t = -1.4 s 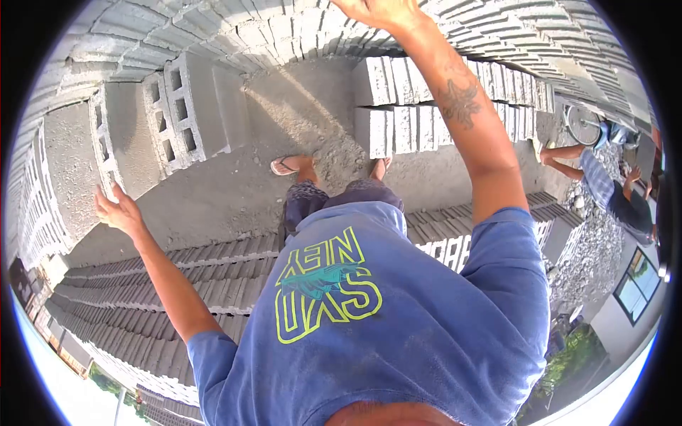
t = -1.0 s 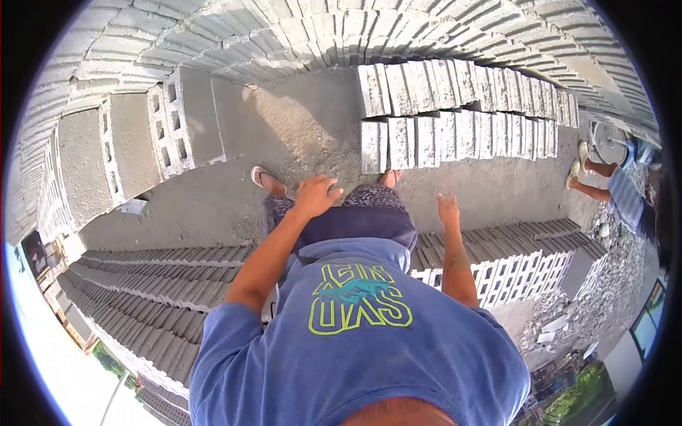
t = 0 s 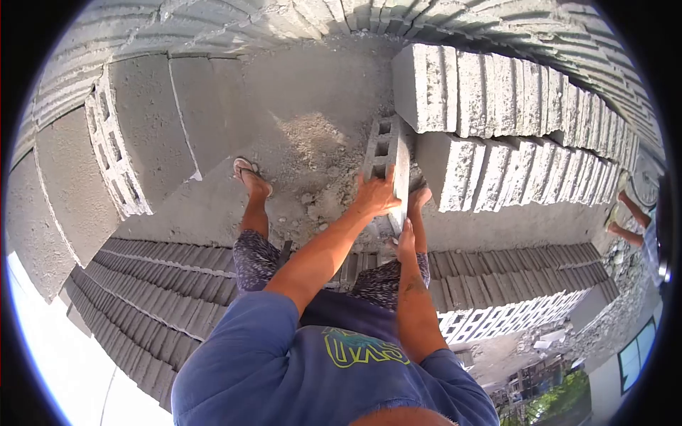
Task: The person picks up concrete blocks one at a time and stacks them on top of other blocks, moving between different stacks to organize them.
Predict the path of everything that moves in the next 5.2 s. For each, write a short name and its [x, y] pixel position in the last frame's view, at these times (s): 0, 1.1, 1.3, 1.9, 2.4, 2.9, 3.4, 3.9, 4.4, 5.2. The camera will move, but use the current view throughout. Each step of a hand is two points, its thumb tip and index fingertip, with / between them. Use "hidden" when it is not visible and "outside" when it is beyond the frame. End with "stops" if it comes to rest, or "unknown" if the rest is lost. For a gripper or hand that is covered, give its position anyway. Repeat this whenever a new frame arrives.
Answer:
gray three-hole concrete block: [388, 174] [250, 131] [242, 101] [242, 99] [242, 103] [240, 101] [237, 103] stops
gray three-hole concrete block: [418, 88] [418, 88] [418, 88] [418, 88] [418, 88] [418, 88] [418, 88] [418, 88] [420, 103] [289, 101]
left hand: [398, 204]/[390, 165] [248, 191]/[241, 164] [254, 152]/[243, 132] [255, 150]/[243, 128] [244, 142]/[258, 144] [245, 139]/[248, 147] [247, 140]/[253, 144] [273, 155]/[276, 160] [452, 74]/[424, 62] [294, 159]/[293, 128]
right hand: [407, 219]/[406, 218] [237, 119]/[237, 107] [217, 117]/[205, 97] [393, 162]/[406, 144] [226, 92]/[252, 81] [231, 98]/[244, 82] [232, 119]/[257, 97] [329, 133]/[343, 129] [416, 130]/[418, 129] [328, 136]/[337, 132]

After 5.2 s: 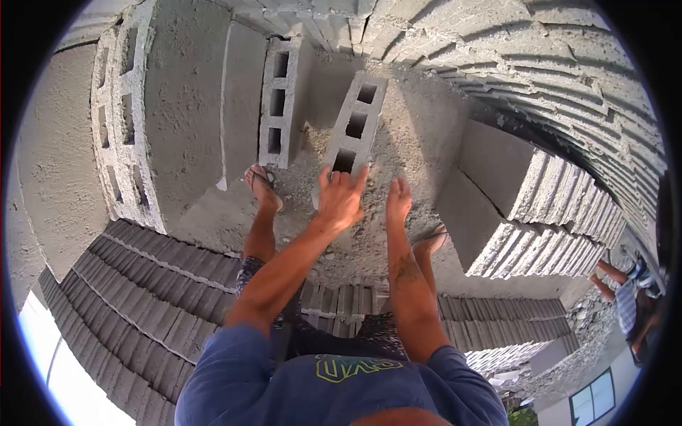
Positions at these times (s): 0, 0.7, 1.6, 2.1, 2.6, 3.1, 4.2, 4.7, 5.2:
gray three-hole concrete block: [355, 128] [340, 163] [317, 107] [311, 110] stops
gray three-hole concrete block: [471, 218] [471, 218] [471, 218] [471, 218] [471, 218] [447, 225] [348, 134] [354, 135] [348, 112]
left hand: [355, 201]/[364, 168] [330, 223]/[334, 196] [314, 163]/[318, 138] [320, 166]/[319, 139] [481, 212]/[477, 189] [459, 256]/[464, 221] [350, 199]/[347, 168] [349, 190]/[339, 180] [347, 192]/[346, 188]
right hand: [384, 180]/[390, 175] [338, 152]/[344, 132] [319, 96]/[319, 85] [316, 90]/[315, 83] [473, 294]/[461, 273] [454, 276]/[443, 258] [351, 130]/[360, 107] [353, 121]/[358, 111] [341, 116]/[349, 97]

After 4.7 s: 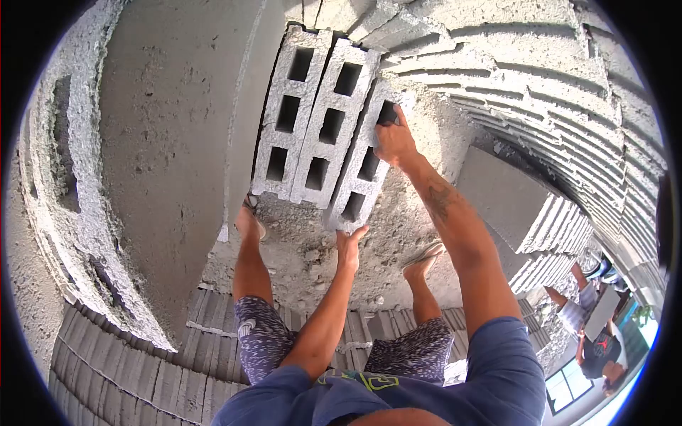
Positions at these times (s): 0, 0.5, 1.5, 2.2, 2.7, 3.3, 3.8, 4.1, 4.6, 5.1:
gray three-hole concrete block: [368, 160] [371, 136] stops
gray three-hole concrete block: [503, 197] [503, 197] [486, 214] [432, 287] [357, 315] [279, 115] [272, 127] stops
left hand: [365, 226]/[347, 212] [363, 229]/[356, 222] [520, 207]/[490, 204] [452, 327]/[456, 289] [373, 412]/[391, 372] [286, 240]/[284, 197] [328, 364]/[303, 348] [532, 323]/[534, 307] [526, 278]/[528, 266] [510, 290]/[515, 270]
right hand: [376, 147]/[382, 136] [374, 144]/[386, 121] [511, 256]/[493, 243] [480, 284]/[483, 269] [373, 274]/[376, 249] [283, 99]/[285, 69] [485, 349]/[490, 343] [517, 353]/[519, 347] [516, 362]/[517, 356] [536, 327]/[536, 318]

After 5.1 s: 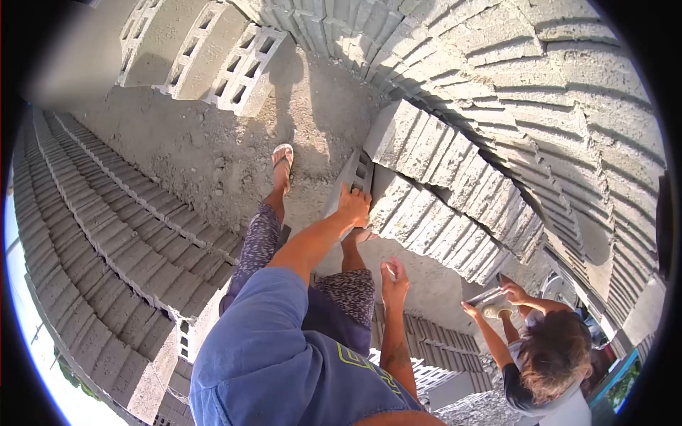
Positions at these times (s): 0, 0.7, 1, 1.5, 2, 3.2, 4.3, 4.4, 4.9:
gray three-hole concrete block: [352, 192] [264, 158] [212, 87] [211, 56] stops
gray three-hole concrete block: [390, 133] [390, 133] [390, 133] [390, 133] [390, 133] [314, 134] [231, 61] [225, 56] [240, 57]
left hand: [363, 217]/[367, 192] [224, 178]/[249, 149] [171, 139]/[179, 105] [195, 100]/[195, 76] [329, 121]/[330, 111] [305, 152]/[321, 130] [218, 109]/[222, 88] [218, 106]/[223, 86] [406, 166]/[404, 157]
right hand: [384, 263]/[391, 257] [297, 144]/[315, 132] [222, 77]/[235, 67] [213, 47]/[220, 35] [372, 158]/[387, 149] [336, 123]/[350, 116] [237, 52]/[240, 40] [231, 52]/[235, 41] [370, 239]/[364, 243]

